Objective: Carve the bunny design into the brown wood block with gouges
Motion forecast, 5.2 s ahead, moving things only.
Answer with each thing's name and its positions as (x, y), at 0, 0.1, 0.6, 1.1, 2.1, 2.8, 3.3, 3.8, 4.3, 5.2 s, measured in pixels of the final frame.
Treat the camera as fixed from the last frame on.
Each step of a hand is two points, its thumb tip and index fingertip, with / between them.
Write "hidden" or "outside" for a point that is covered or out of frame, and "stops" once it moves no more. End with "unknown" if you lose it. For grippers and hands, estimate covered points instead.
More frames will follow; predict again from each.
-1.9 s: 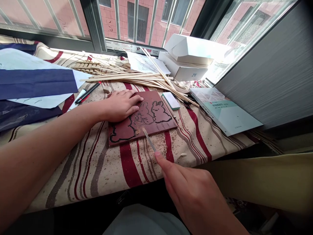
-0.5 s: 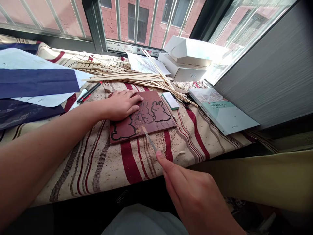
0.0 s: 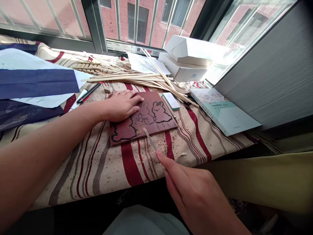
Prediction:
right hand: (171, 168)/(156, 152) (172, 167)/(156, 151) (174, 167)/(156, 152) (176, 165)/(158, 150) (176, 166)/(158, 150) (178, 168)/(158, 151) (174, 169)/(157, 153) (174, 174)/(157, 155) (173, 171)/(157, 154) (173, 169)/(156, 153)

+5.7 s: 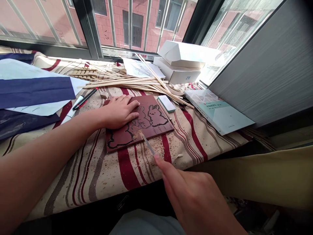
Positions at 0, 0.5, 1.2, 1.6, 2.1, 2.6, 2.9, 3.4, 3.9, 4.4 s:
right hand: (171, 172)/(154, 156) (172, 172)/(155, 158) (169, 173)/(153, 156) (171, 172)/(153, 157) (168, 171)/(152, 156) (172, 175)/(154, 157) (168, 178)/(151, 158) stops

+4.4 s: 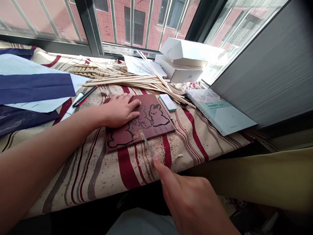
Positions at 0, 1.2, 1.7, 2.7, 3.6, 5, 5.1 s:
black-handled metal file: (153, 155) (189, 145) (143, 97) (141, 102) stops
white and green sanding block: (168, 102) (168, 102) (167, 103) (165, 104) (130, 122) (163, 137) (150, 123)
left hand: (138, 112)/(137, 104) (139, 112)/(139, 104) (135, 120)/(132, 104) (87, 102)/(91, 100) (124, 103)/(127, 100) (126, 106)/(132, 103) (126, 106)/(132, 103)
right hand: (169, 179)/(153, 160) (182, 145)/(168, 131) (142, 101)/(134, 92) (163, 98)/(163, 96) (137, 126)/(121, 121) (162, 141)/(148, 138) (159, 131)/(145, 123)

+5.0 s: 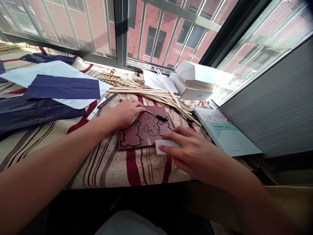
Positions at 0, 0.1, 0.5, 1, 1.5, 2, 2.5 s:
black-handled metal file: (154, 115) (154, 115) (154, 115) (154, 115) (154, 115) (160, 115) (141, 109)
white and green sanding block: (166, 146) (157, 131) (157, 136) (150, 128) (153, 141) (185, 115) hidden
left hand: (138, 113)/(144, 111) (138, 113)/(143, 111) (138, 113)/(143, 110) (138, 113)/(143, 111) (137, 113)/(142, 111) (143, 116)/(147, 111) (130, 105)/(129, 108)
right hand: (165, 149)/(154, 144) (164, 139)/(153, 131) (166, 143)/(152, 137) (157, 135)/(145, 126) (159, 141)/(146, 141) (187, 119)/(179, 110) (171, 120)/(167, 111)

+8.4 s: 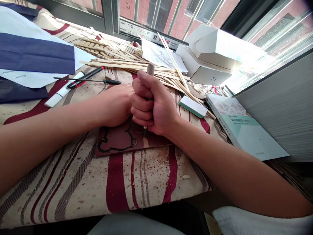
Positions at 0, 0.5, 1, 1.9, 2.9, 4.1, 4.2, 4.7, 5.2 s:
brown wood block with bunny design: (134, 127) (134, 127) (134, 127) (134, 127) (141, 124) (139, 132) (141, 127) (163, 94) (138, 123)
wooden-handled gouge: (149, 98) (144, 104) (175, 88) (195, 82) (168, 70) (172, 86) (174, 87) (161, 28) (65, 86)
right hand: (126, 58)/(149, 96) (118, 80)/(147, 102) (167, 40)/(179, 90) (199, 24)/(189, 71) (184, 42)/(171, 67) (158, 90)/(168, 98) (162, 82)/(165, 94) (154, 34)/(164, 43) (23, 58)/(60, 79)

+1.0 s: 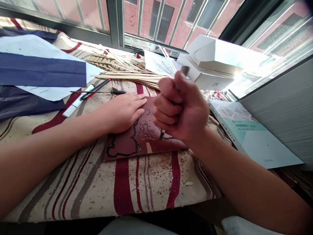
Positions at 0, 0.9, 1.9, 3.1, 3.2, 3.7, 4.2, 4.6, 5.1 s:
brown wood block with bunny design: (144, 129) (144, 129) (145, 132) (145, 139) (147, 135) (164, 107) (142, 129) (131, 133) (137, 124)
wooden-handled gouge: (174, 101) (191, 96) (169, 83) (174, 94) (176, 95) (162, 45) (81, 100) (81, 94) (162, 150)
left hand: (145, 109)/(146, 102) (147, 115)/(146, 94) (140, 119)/(142, 110) (111, 137)/(140, 106) (113, 140)/(144, 102) (138, 132)/(159, 87) (115, 58)/(105, 8) (86, 79)/(91, 73) (114, 100)/(114, 94)
right hand: (164, 67)/(178, 101) (191, 52)/(186, 87) (181, 60)/(171, 80) (161, 98)/(170, 106) (164, 91)/(168, 101) (155, 50)/(165, 57) (52, 80)/(77, 94) (89, 110)/(93, 109) (162, 158)/(161, 149)

